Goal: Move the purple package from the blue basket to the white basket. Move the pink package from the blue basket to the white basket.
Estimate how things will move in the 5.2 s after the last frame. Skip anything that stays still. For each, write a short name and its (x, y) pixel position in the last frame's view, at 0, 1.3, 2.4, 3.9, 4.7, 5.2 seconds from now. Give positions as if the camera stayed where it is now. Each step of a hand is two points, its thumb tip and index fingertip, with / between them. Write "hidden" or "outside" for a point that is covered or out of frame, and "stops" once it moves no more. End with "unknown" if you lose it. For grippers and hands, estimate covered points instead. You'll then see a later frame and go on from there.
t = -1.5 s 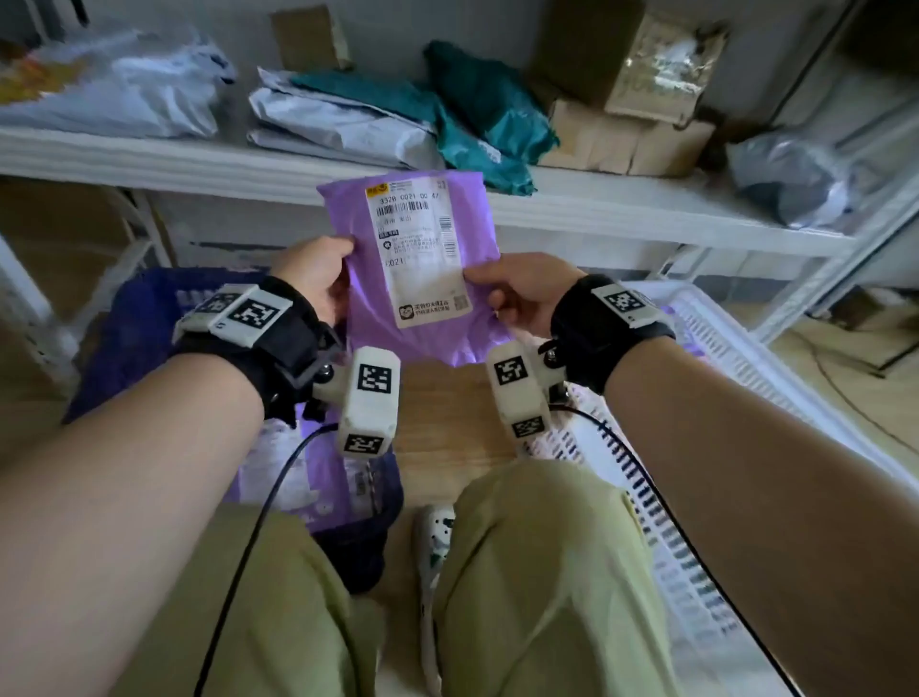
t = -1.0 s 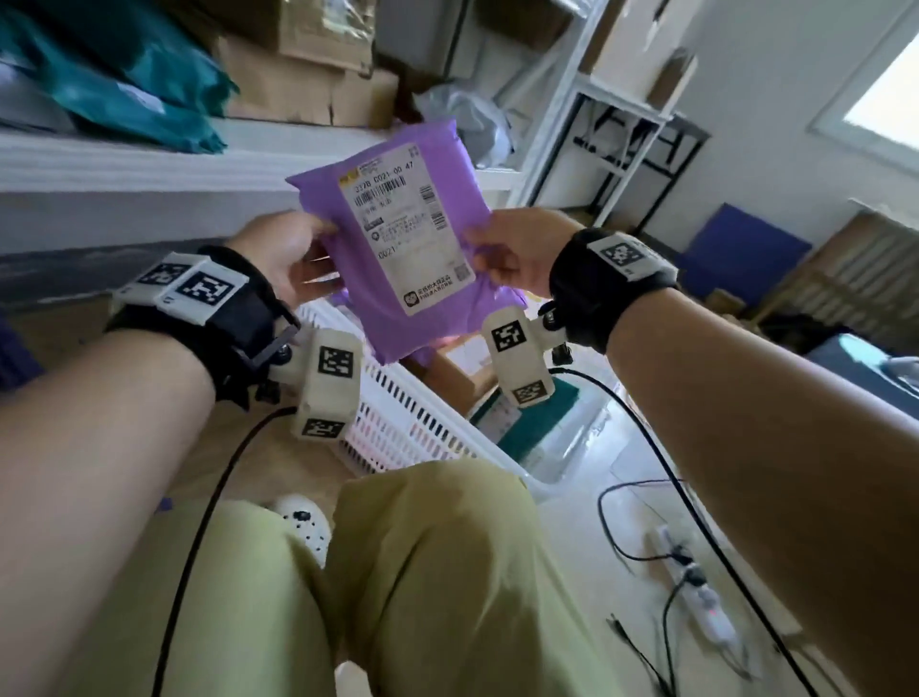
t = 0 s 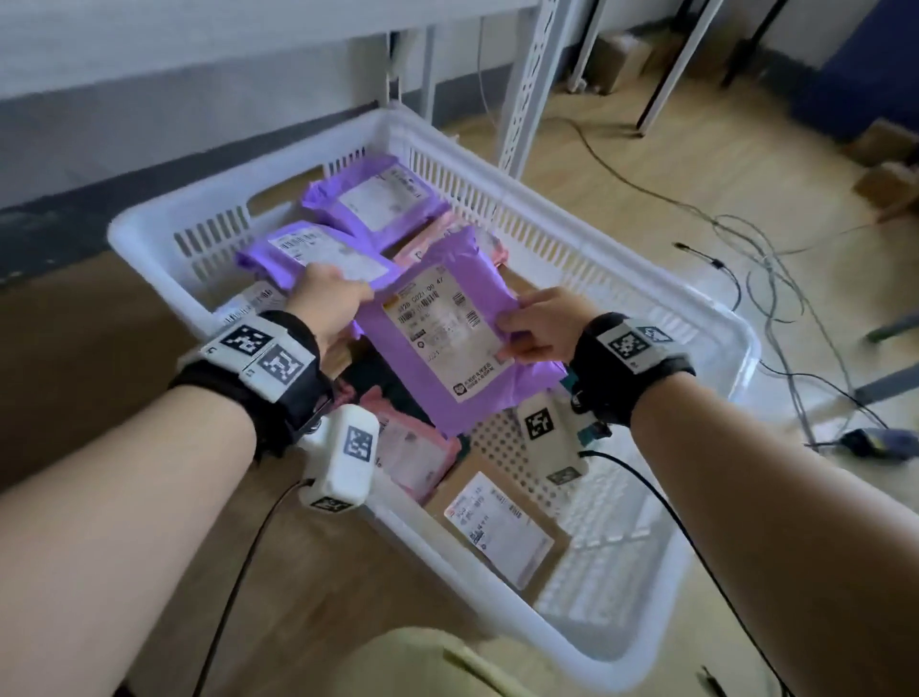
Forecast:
purple package: (448, 331) (390, 435) hidden hidden hidden hidden
left hand: (385, 296)/(372, 292) (342, 312)/(350, 306) unknown
right hand: (496, 327)/(496, 325) (392, 428)/(413, 395) outside outside outside outside

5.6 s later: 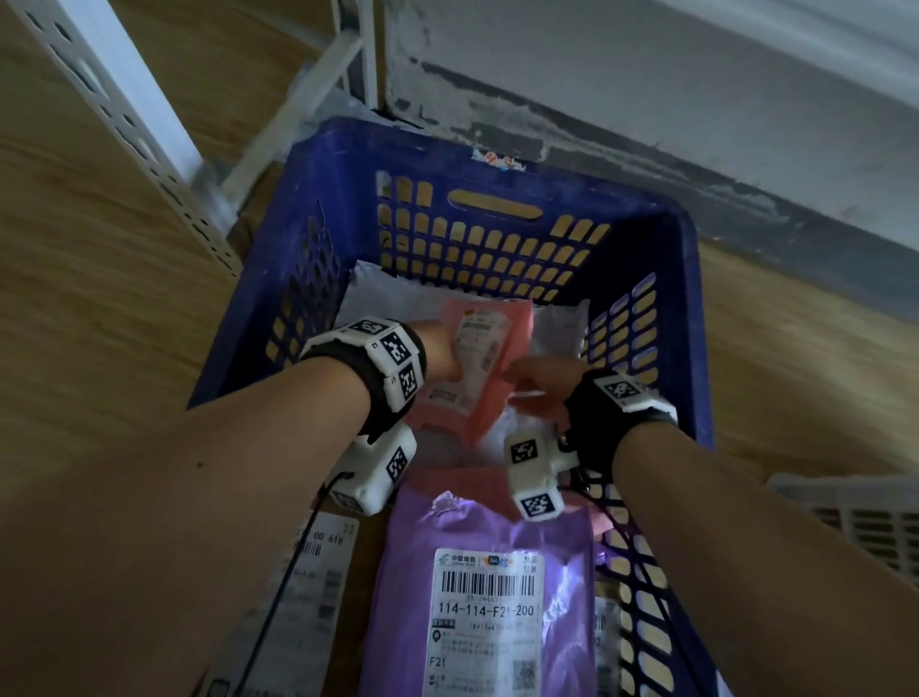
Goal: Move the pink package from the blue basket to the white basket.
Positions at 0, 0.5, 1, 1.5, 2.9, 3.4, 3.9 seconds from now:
pink package: (474, 366) (536, 349) hidden hidden (335, 654) (338, 631) (338, 631)
left hand: (458, 372)/(446, 376) (424, 302)/(400, 336) (341, 551)/(356, 611) (314, 541)/(351, 513) (187, 550)/(125, 633) (248, 540)/(215, 601) (398, 302)/(390, 304)
right hand: (502, 384)/(505, 381) (606, 311)/(613, 297) (743, 603)/(776, 651) (752, 591)/(803, 599) (423, 541)/(510, 343) (387, 583)/(393, 492) (586, 348)/(587, 337)

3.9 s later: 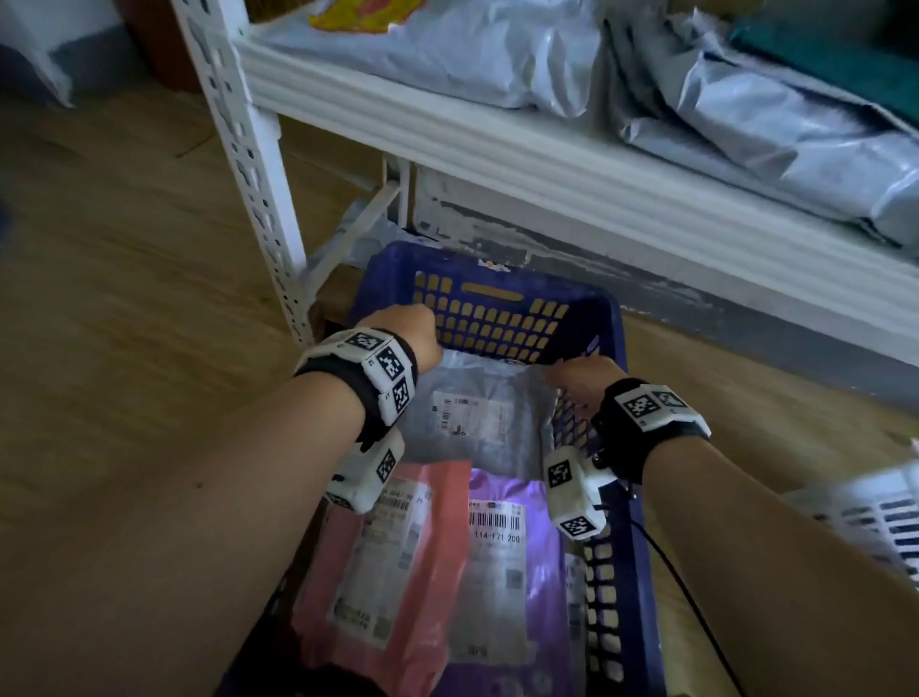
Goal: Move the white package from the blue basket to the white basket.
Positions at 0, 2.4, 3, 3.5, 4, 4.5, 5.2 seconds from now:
purple and pink package bunch: hidden hidden hidden (499, 456) (501, 348) (493, 412) (405, 506)
right hand: (550, 377)/(553, 374) (512, 375)/(514, 370) (517, 359)/(517, 357) (532, 344)/(530, 347) (539, 281)/(541, 299) (568, 391)/(564, 313) (533, 408)/(529, 361)

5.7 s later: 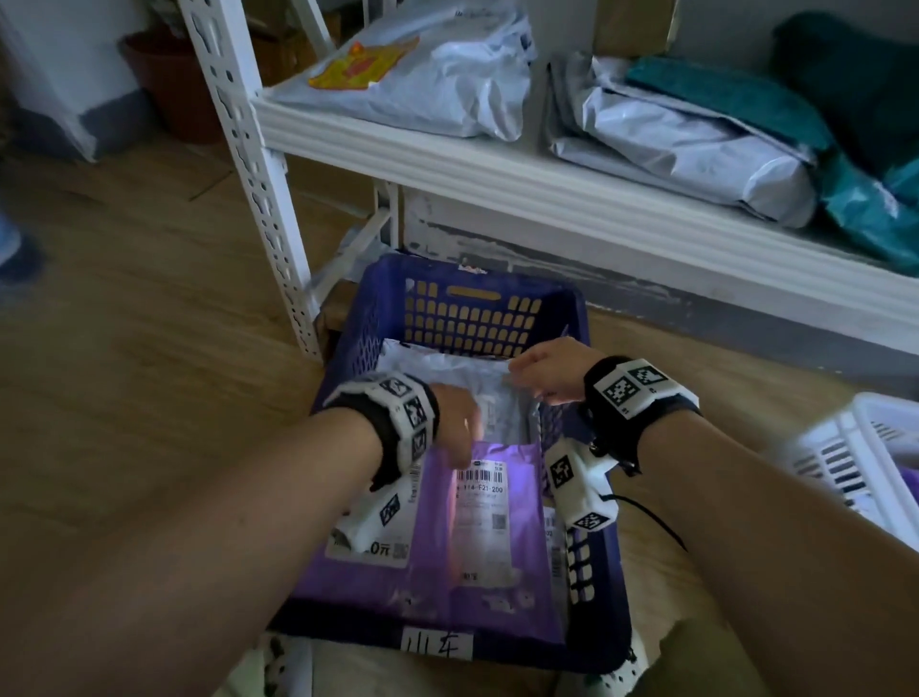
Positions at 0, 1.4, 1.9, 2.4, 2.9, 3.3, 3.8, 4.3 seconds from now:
purple and pink package bunch: (385, 525) (373, 499) stops
large white package: (467, 388) (454, 394) (471, 343) (469, 261) (489, 206) (521, 182) (493, 229) (489, 218)
left hand: (460, 460)/(471, 440) (432, 359)/(429, 363) (408, 293)/(406, 303) (381, 280)/(332, 258) (367, 229)/(360, 241) (374, 206)/(380, 227) (353, 210)/(359, 231) (354, 214)/(360, 228)
right hand: (512, 374)/(508, 369) (477, 389)/(485, 373) (520, 310)/(525, 321) (605, 279)/(629, 296) (610, 268)/(628, 281) (651, 243)/(664, 263) (637, 279)/(650, 284) (632, 275)/(627, 279)

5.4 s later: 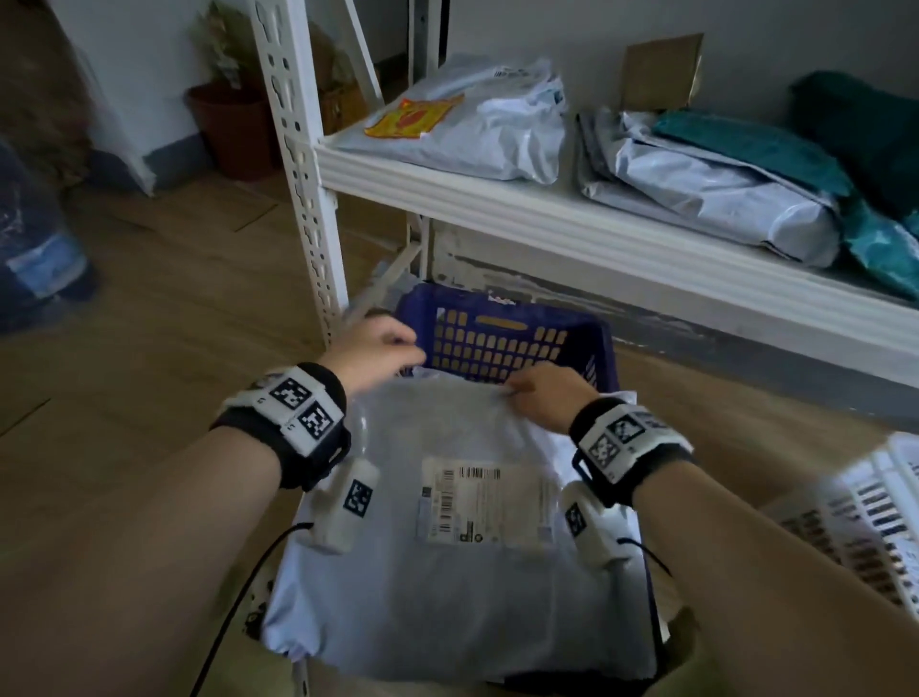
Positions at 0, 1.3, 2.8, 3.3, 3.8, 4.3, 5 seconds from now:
large white package: (467, 517) (494, 537) stops
crumpled white package: hidden (473, 417) (480, 314) (474, 332) (493, 307) (518, 251) (512, 261)
left hand: (427, 349)/(421, 335) (458, 380)/(449, 385) (499, 387)/(484, 394) (522, 453)/(499, 430) (471, 346)/(455, 345) (422, 268)/(406, 294) (398, 246)/(412, 260)
right hand: (517, 392)/(502, 390) (483, 395)/(489, 395) (534, 290)/(548, 299) (517, 302)/(534, 309) (541, 287)/(557, 305) (609, 283)/(613, 291) (578, 305)/(593, 324)

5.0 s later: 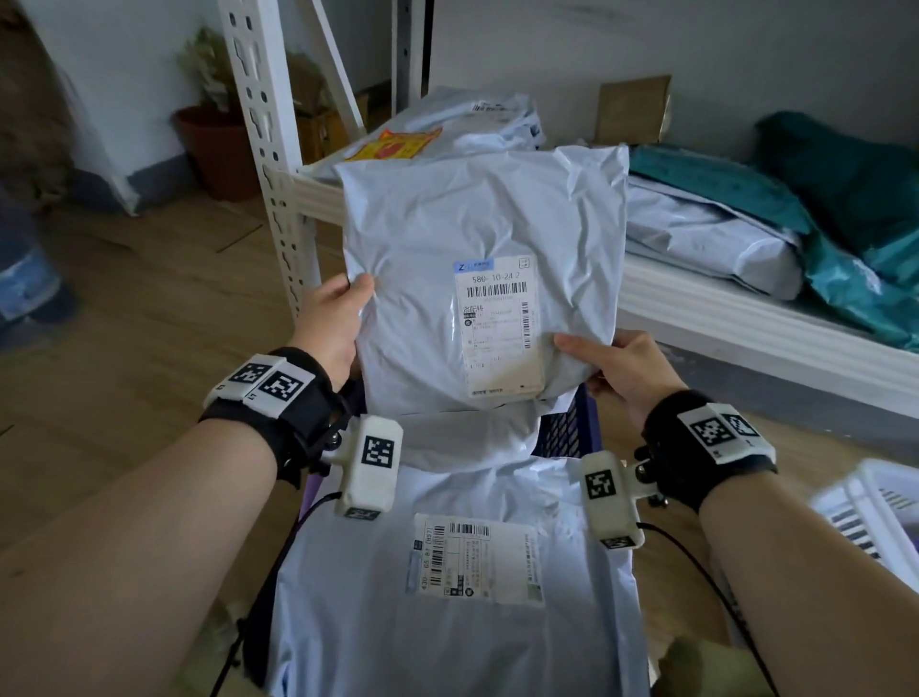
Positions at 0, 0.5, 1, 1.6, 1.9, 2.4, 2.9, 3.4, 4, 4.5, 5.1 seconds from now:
large white package: (462, 575) (462, 575) (462, 575) (462, 575) (462, 575) (462, 575) (462, 575) (490, 510) (484, 402) (471, 434) (454, 488)
crumpled white package: (484, 295) (477, 291) (468, 279) (492, 322) (467, 370) (457, 427) (464, 422) hidden hidden hidden hidden
left hand: (372, 277)/(386, 292) (360, 268)/(377, 279) (352, 266)/(372, 267) (397, 330)/(372, 291) (417, 363)/(404, 358) (410, 397)/(395, 410) (432, 382)/(422, 387) (433, 377)/(423, 388) (425, 339)/(428, 315) (424, 375)/(424, 354) (422, 449)/(421, 423)
right hand: (551, 337)/(567, 355) (545, 334)/(567, 353) (532, 353)/(540, 358) (579, 330)/(590, 344) (526, 347)/(528, 354) (490, 397)/(488, 390) (491, 393)/(498, 404) (507, 394)/(510, 392) (525, 341)/(510, 333) (496, 434)/(490, 404) (488, 482)/(489, 436)

